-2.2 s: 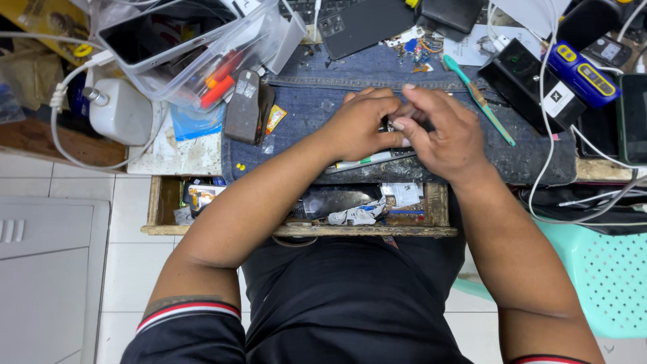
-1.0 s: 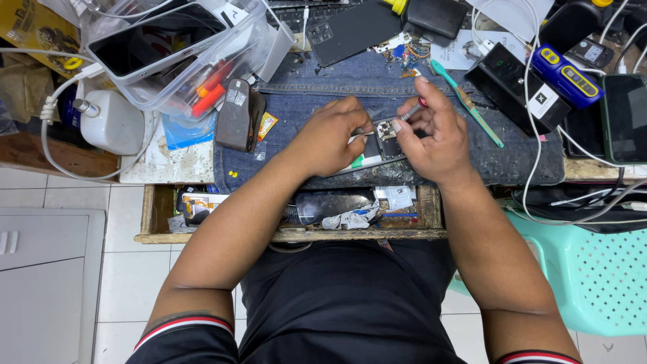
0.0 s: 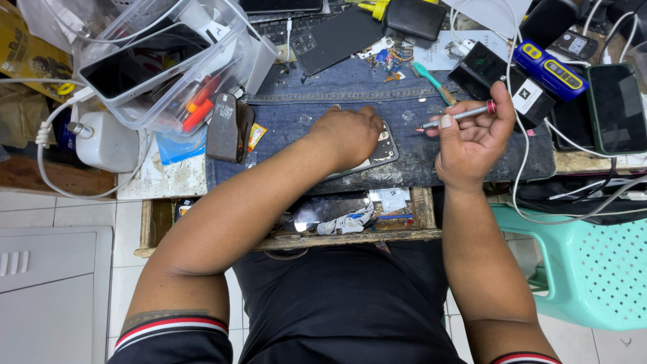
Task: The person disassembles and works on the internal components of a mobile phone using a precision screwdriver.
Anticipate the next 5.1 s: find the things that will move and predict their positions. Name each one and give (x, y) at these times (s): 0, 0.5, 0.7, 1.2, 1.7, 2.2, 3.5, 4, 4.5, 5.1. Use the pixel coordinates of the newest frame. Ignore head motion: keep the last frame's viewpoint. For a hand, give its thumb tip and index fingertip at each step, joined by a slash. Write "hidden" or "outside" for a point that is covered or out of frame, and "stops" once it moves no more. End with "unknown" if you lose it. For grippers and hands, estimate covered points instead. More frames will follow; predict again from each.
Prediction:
silver precision screwdriver with red cap: (460, 116) (457, 116) (459, 117) (457, 117) (453, 117) (452, 119) (450, 116) (418, 109) (329, 112) (311, 123)
left hand: (364, 138)/(372, 126) (365, 140)/(371, 126) (367, 138)/(372, 124) (358, 131)/(357, 129) (364, 133)/(369, 126) (363, 116)/(357, 102) (312, 110)/(312, 102) (315, 190)/(304, 123) (314, 185)/(302, 117) (315, 185)/(304, 117)
right hand: (446, 118)/(494, 90) (445, 117)/(492, 90) (446, 116)/(493, 90) (443, 117)/(490, 90) (441, 118)/(486, 91) (439, 121)/(484, 93) (441, 117)/(483, 91) (403, 114)/(444, 81) (324, 123)/(332, 82) (306, 126)/(308, 100)

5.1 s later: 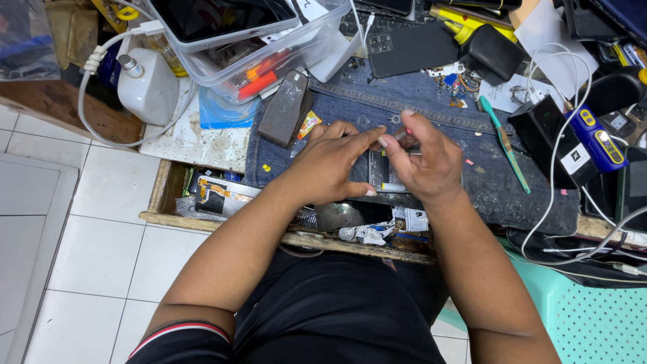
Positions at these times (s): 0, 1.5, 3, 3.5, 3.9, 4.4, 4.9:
silver precision screwdriver with red cap: (395, 138) (406, 137) (464, 136) (492, 134) (492, 133) (442, 141) (396, 146)
left hand: (372, 198)/(384, 127) (387, 153)/(395, 145) (387, 155)/(420, 133) (385, 161)/(429, 126) (379, 139)/(433, 89) (373, 131)/(400, 97) (368, 151)/(378, 139)
right hand: (383, 138)/(406, 116) (397, 146)/(425, 115) (454, 138)/(512, 119) (481, 136)/(541, 125) (481, 135)/(537, 122) (425, 145)/(476, 115) (384, 150)/(411, 124)

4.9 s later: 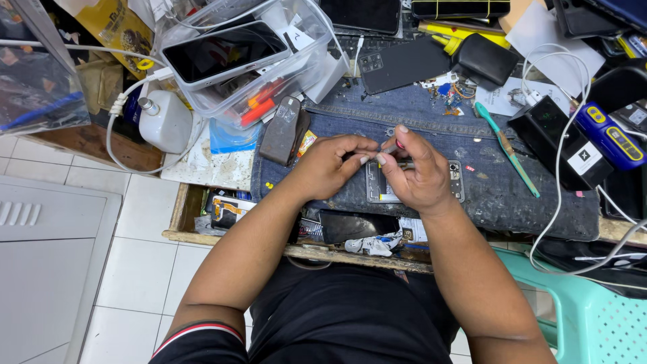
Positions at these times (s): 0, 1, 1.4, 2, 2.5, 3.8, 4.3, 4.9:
silver precision screwdriver with red cap: (388, 151) hidden hidden hidden hidden (372, 158) (394, 144) (436, 144)
left hand: (366, 158)/(375, 146) (366, 167)/(363, 157) (368, 174)/(383, 158) (369, 173)/(380, 161) (371, 175)/(375, 164) (370, 172)/(368, 161) (352, 168)/(365, 154) (367, 162)/(366, 161)
right hand: (379, 156)/(398, 129) (368, 158)/(374, 127) (373, 166)/(370, 144) (375, 164)/(394, 139) (368, 162)/(382, 136) (362, 162)/(389, 131) (382, 157)/(412, 116) (419, 151)/(473, 127)

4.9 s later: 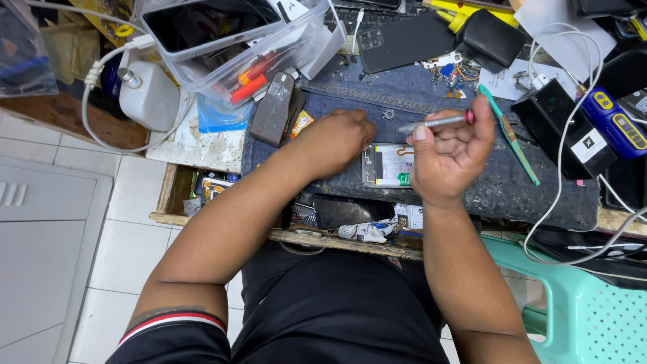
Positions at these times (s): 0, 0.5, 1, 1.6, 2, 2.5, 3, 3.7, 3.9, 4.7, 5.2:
silver precision screwdriver with red cap: (437, 123) (535, 149) (533, 150) (529, 149) (518, 148) (493, 151) (492, 151) (477, 144) (481, 143) (487, 141) (489, 144)
left hand: (363, 143)/(363, 141) (369, 148)/(386, 129) (373, 157)/(394, 132) (366, 149)/(404, 117) (387, 118)/(421, 87) (400, 141)/(416, 123) (389, 141)/(402, 127) (386, 137)/(398, 126) stops
right hand: (419, 130)/(477, 105) (524, 150)/(606, 149) (521, 150)/(592, 148) (518, 150)/(585, 145) (510, 149)/(570, 136) (481, 154)/(529, 132) (479, 154)/(527, 131) (463, 147)/(499, 119) (472, 148)/(511, 118) (465, 148)/(512, 116) (472, 148)/(517, 118)

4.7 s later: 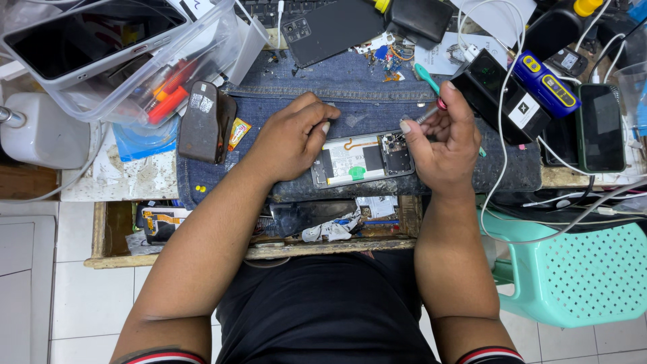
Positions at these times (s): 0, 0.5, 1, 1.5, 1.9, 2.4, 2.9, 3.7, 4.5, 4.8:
silver precision screwdriver with red cap: (427, 115) (429, 118) (424, 118) (417, 120) (418, 118) (455, 113) (451, 115) (368, 146) (349, 149) (338, 156)
left hand: (325, 127)/(337, 115) (325, 128)/(338, 116) (343, 146)/(347, 130) (362, 151)/(362, 138) (367, 148)/(365, 140) (337, 120)/(335, 115) (339, 118)/(342, 111) (326, 200)/(329, 139) (325, 193)/(333, 160) (325, 192)/(330, 159)
right hand: (408, 124)/(446, 87) (415, 124)/(450, 88) (406, 123)/(457, 94) (401, 123)/(450, 95) (399, 124)/(451, 94) (440, 112)/(493, 94) (432, 116)/(483, 95) (359, 150)/(384, 120) (340, 153)/(357, 130) (329, 160)/(344, 144)

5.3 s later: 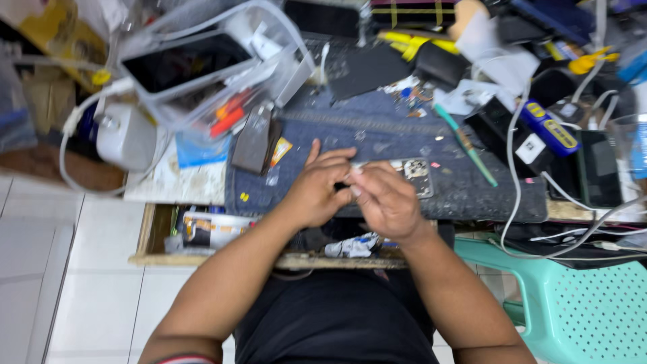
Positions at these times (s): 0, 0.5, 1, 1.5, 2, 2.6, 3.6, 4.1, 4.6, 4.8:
silver precision screwdriver with red cap: (354, 176) (365, 187) (375, 198) (369, 190) (370, 165) (365, 175) (361, 174) (361, 172) (413, 168) (425, 170)
left hand: (353, 195)/(352, 183) (359, 195)/(364, 187) (359, 194)/(362, 185) (357, 195)/(352, 178) (356, 187)/(350, 184) (362, 189)/(354, 175) (358, 189)/(364, 177) (358, 192)/(356, 181) (351, 197)/(354, 193) (360, 194)/(357, 190)
right hand: (352, 185)/(355, 169) (363, 193)/(369, 172) (353, 197)/(363, 173) (354, 189)/(361, 167) (361, 175)/(368, 148) (360, 181)/(367, 157) (358, 178)/(359, 154) (357, 178)/(362, 150) (404, 167)/(435, 145) (416, 170)/(449, 147)

